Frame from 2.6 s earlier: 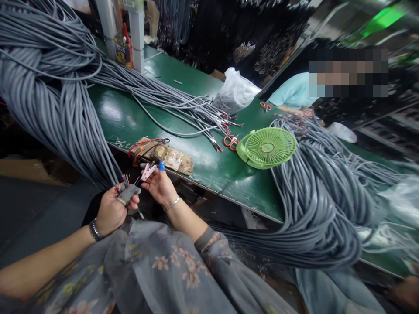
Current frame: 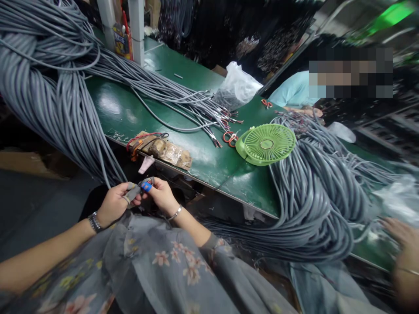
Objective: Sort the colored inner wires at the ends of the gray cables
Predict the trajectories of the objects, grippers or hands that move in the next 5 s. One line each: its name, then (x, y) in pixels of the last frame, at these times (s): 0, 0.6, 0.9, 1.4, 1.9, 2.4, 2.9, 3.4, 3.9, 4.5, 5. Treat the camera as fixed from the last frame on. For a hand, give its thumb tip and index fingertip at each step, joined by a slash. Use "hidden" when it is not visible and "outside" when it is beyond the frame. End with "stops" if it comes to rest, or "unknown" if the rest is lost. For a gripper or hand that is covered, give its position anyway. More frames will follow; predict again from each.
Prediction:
left hand: (145, 194)/(140, 195) (145, 196)/(141, 199) (141, 190)/(138, 194) (143, 193)/(138, 199) (140, 190)/(136, 195) (141, 191)/(134, 195) (137, 190)/(130, 196) (138, 188)/(131, 196) (141, 188)/(134, 196) (139, 190)/(131, 198) (142, 186)/(134, 193)
right hand: (138, 185)/(142, 187) (136, 186)/(146, 188) (136, 188)/(145, 191) (135, 186)/(141, 186) (134, 188)/(142, 189) (131, 185)/(139, 187) (154, 168)/(154, 174) (147, 155)/(145, 169) (150, 151)/(140, 161) stops

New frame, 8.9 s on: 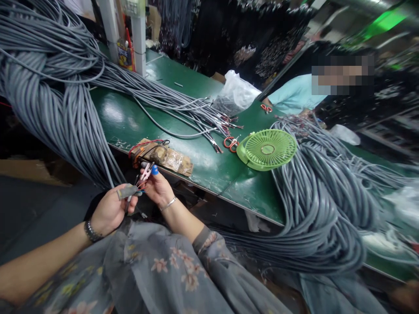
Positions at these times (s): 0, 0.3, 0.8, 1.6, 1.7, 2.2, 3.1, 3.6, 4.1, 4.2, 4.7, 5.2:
gray cable with colored inner wires: (134, 189) (135, 190) (138, 197) (137, 199) (136, 201) (130, 194) (131, 196) (131, 195) (135, 193) (135, 192) (136, 188) (137, 189)
left hand: (140, 189)/(134, 195) (141, 190)/(135, 196) (144, 202)/(138, 210) (147, 201)/(139, 210) (147, 204)/(140, 210) (138, 196)/(136, 204) (142, 198)/(136, 204) (140, 195)/(137, 202) (143, 196)/(138, 202) (144, 193)/(138, 200) (145, 190)/(140, 197) (146, 189)/(141, 197)
right hand: (148, 161)/(143, 167) (150, 161)/(143, 169) (143, 192)/(145, 194) (138, 193)/(142, 195) (134, 193)/(141, 195) (134, 190)/(140, 192) (133, 192)/(138, 191) (152, 169)/(146, 181) (152, 162)/(139, 176) (152, 160)/(139, 173) (149, 159)/(142, 170) (151, 158)/(143, 170)

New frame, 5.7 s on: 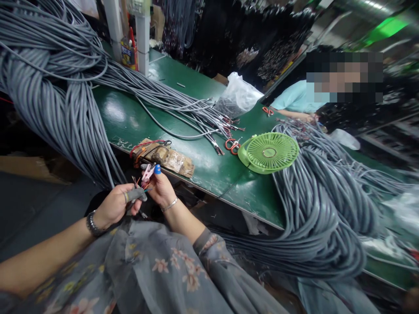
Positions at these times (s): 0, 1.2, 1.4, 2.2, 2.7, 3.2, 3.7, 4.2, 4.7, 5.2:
left hand: (147, 193)/(142, 200) (144, 200)/(138, 209) (142, 196)/(136, 205) (145, 189)/(141, 197) (146, 189)/(142, 198) (145, 194)/(140, 202) (146, 189)/(141, 198) (147, 190)/(142, 198) (144, 193)/(140, 200) (144, 190)/(139, 196)
right hand: (153, 159)/(144, 169) (136, 191)/(142, 192) (138, 190)/(142, 191) (151, 159)/(143, 171) (151, 159)/(146, 171) (152, 159)/(143, 170) (150, 160)/(144, 171) (148, 159)/(146, 169) (151, 159)/(144, 168) (152, 163)/(149, 176)

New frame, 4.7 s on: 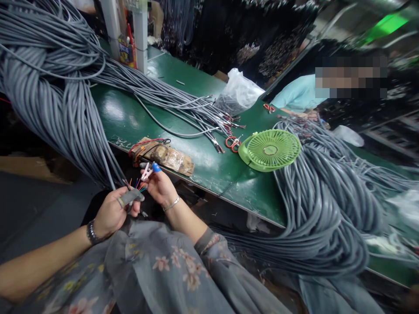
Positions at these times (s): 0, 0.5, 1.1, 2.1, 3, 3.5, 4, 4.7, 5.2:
left hand: (144, 192)/(140, 199) (143, 189)/(139, 195) (143, 191)/(138, 198) (141, 192)/(137, 197) (136, 193)/(137, 199) (134, 198)/(134, 203) (139, 195)/(138, 205) (143, 190)/(142, 197) (143, 191)/(143, 199)
right hand: (151, 158)/(143, 167) (152, 162)/(148, 174) (157, 158)/(145, 168) (155, 158)/(145, 169) (154, 159)/(143, 168) (138, 187)/(141, 188) (137, 189)/(143, 190) (153, 157)/(144, 169) (153, 157)/(144, 169)

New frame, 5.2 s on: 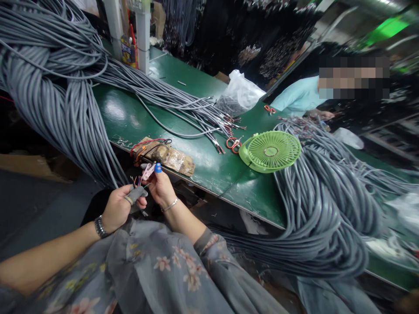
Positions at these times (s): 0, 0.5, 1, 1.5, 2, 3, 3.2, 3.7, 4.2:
left hand: (144, 190)/(144, 198) (143, 191)/(144, 199) (143, 191)/(143, 199) (136, 190)/(138, 196) (136, 187)/(134, 194) (133, 187)/(132, 194) (134, 187)/(133, 192) (136, 190)/(135, 194) (135, 193)/(134, 204)
right hand: (154, 157)/(145, 169) (153, 158)/(145, 169) (154, 157)/(145, 169) (149, 160)/(146, 170) (156, 158)/(144, 170) (150, 161)/(143, 170) (151, 158)/(143, 167) (152, 158)/(143, 167) (136, 185)/(135, 185)

